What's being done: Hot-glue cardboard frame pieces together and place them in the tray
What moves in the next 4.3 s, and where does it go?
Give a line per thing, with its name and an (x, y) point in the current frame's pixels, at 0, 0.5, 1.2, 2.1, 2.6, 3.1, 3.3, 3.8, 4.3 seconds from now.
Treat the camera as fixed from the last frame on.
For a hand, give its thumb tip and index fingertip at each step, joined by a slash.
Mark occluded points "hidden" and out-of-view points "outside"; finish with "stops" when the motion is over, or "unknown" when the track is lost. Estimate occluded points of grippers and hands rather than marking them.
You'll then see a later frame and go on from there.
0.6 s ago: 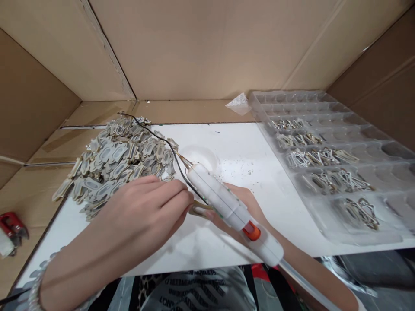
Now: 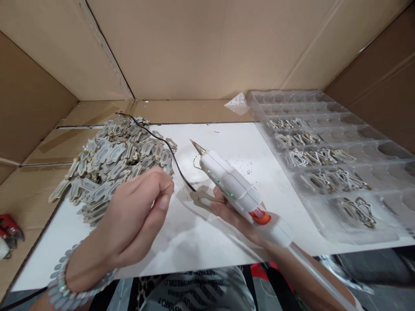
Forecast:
white hot glue gun: (240, 194) (245, 189) (248, 182) (258, 201) (237, 217) (232, 216) (234, 217) stops
ornate gold-edged cardboard frame piece: (204, 198) (202, 195) (209, 194) (164, 171) (168, 177) stops
left hand: (163, 192)/(164, 209) (169, 182)/(149, 211) (211, 203)/(207, 201) (167, 169)/(166, 156) (169, 178)/(173, 159) (169, 177)/(174, 159) (168, 177)/(173, 160) (170, 176)/(174, 162) (167, 177)/(173, 162)
right hand: (211, 201)/(229, 209) (209, 199)/(228, 206) (210, 196)/(228, 209) (224, 197)/(232, 208) (219, 203)/(234, 216) (218, 204)/(230, 214) (219, 202)/(232, 214) (219, 201)/(231, 216) (220, 203)/(229, 218)

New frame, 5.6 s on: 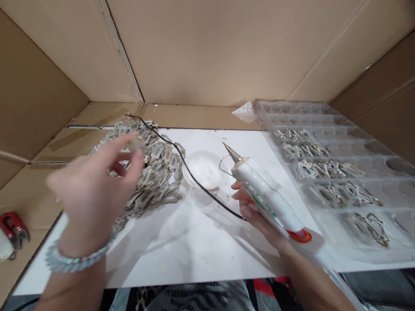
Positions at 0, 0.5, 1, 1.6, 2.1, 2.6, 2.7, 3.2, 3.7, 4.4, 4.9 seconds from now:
white hot glue gun: (272, 200) (275, 190) (281, 184) (269, 189) (271, 183) (278, 188) (276, 193) (256, 225) (253, 224) (255, 224) (258, 220)
ornate gold-edged cardboard frame piece: hidden hidden (141, 148) (224, 184) (226, 186) (204, 187) (185, 172) (182, 174) (181, 177) (182, 178) (178, 177)
right hand: (235, 203)/(238, 206) (244, 191)/(242, 191) (242, 188)/(242, 184) (234, 198)/(244, 205) (237, 195)/(244, 208) (243, 197)/(240, 200) (239, 203)/(239, 204) (229, 214)/(231, 225) (226, 212)/(229, 224) (229, 212)/(241, 229) (232, 217)/(243, 222)

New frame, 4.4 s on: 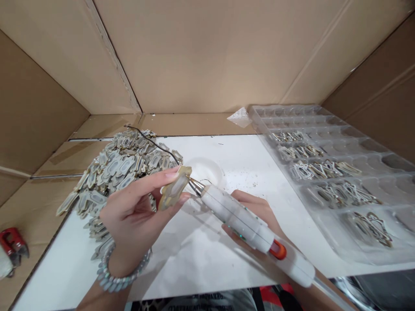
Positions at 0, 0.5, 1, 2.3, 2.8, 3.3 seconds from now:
white hot glue gun: (252, 230) (253, 225) (262, 203) (271, 202) (268, 200) hidden
ornate gold-edged cardboard frame piece: (174, 187) (171, 187) (187, 197) (225, 208) (224, 205) hidden
left hand: (183, 191)/(175, 174) (182, 193)/(171, 174) (194, 212)/(189, 186) (187, 201)/(187, 200) (227, 222)/(224, 217) (173, 204)/(173, 208)
right hand: (226, 219)/(238, 235) (228, 223)/(239, 228) (225, 209)/(229, 211) (229, 216)/(222, 198) (224, 216)/(222, 198) unknown

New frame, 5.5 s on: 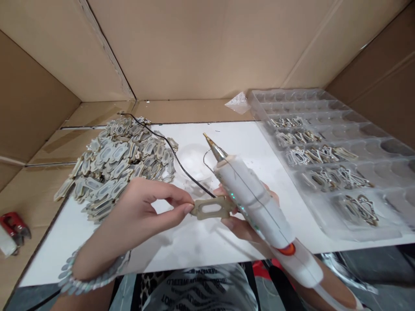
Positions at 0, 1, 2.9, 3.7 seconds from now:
white hot glue gun: (263, 212) hidden (271, 209) (271, 210)
left hand: (191, 205)/(195, 213) (192, 201)/(196, 207) (181, 215)/(171, 225) (185, 202)/(191, 204)

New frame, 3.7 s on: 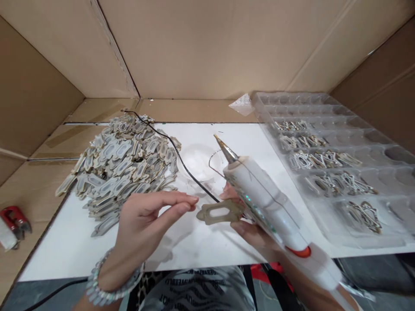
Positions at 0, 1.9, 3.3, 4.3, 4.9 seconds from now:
white hot glue gun: (275, 213) (294, 173) (296, 178) (296, 181) (289, 178)
ornate gold-edged cardboard frame piece: (220, 212) (238, 188) (238, 203) (237, 206) (235, 203)
left hand: (187, 202)/(194, 205) (203, 197)/(189, 180) (204, 214)/(184, 238) (199, 214)/(179, 235) (212, 215)/(198, 191)
right hand: (225, 220)/(229, 215) (251, 193)/(234, 177) (254, 215)/(228, 185) (252, 222)/(226, 196) (250, 219)/(234, 192)

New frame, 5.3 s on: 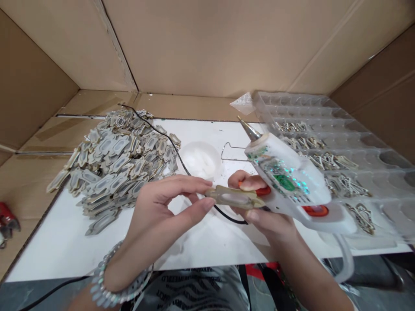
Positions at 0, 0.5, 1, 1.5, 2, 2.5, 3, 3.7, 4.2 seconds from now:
white hot glue gun: (293, 179) (270, 177) (264, 173) (261, 181) (256, 200) (253, 204) (251, 205) (259, 180) (262, 191)
ornate gold-edged cardboard frame piece: (235, 198) (234, 210) (227, 199) (221, 190) (223, 189) (220, 186) (219, 187) (222, 184) (225, 185)
left hand: (211, 198)/(216, 193) (211, 207)/(221, 206) (209, 194)/(217, 186) (204, 190)/(210, 185) (205, 185)/(208, 187) (206, 185)/(210, 188) (205, 186)/(208, 189) (201, 188)/(206, 193) (207, 183)/(214, 182)
right hand: (245, 217)/(242, 191) (260, 209)/(228, 194) (236, 201)/(228, 191) (221, 198)/(228, 186) (226, 196)/(233, 189) (225, 196)/(238, 197) (225, 196)/(237, 197) (223, 191)/(229, 183) (223, 190)/(231, 183)

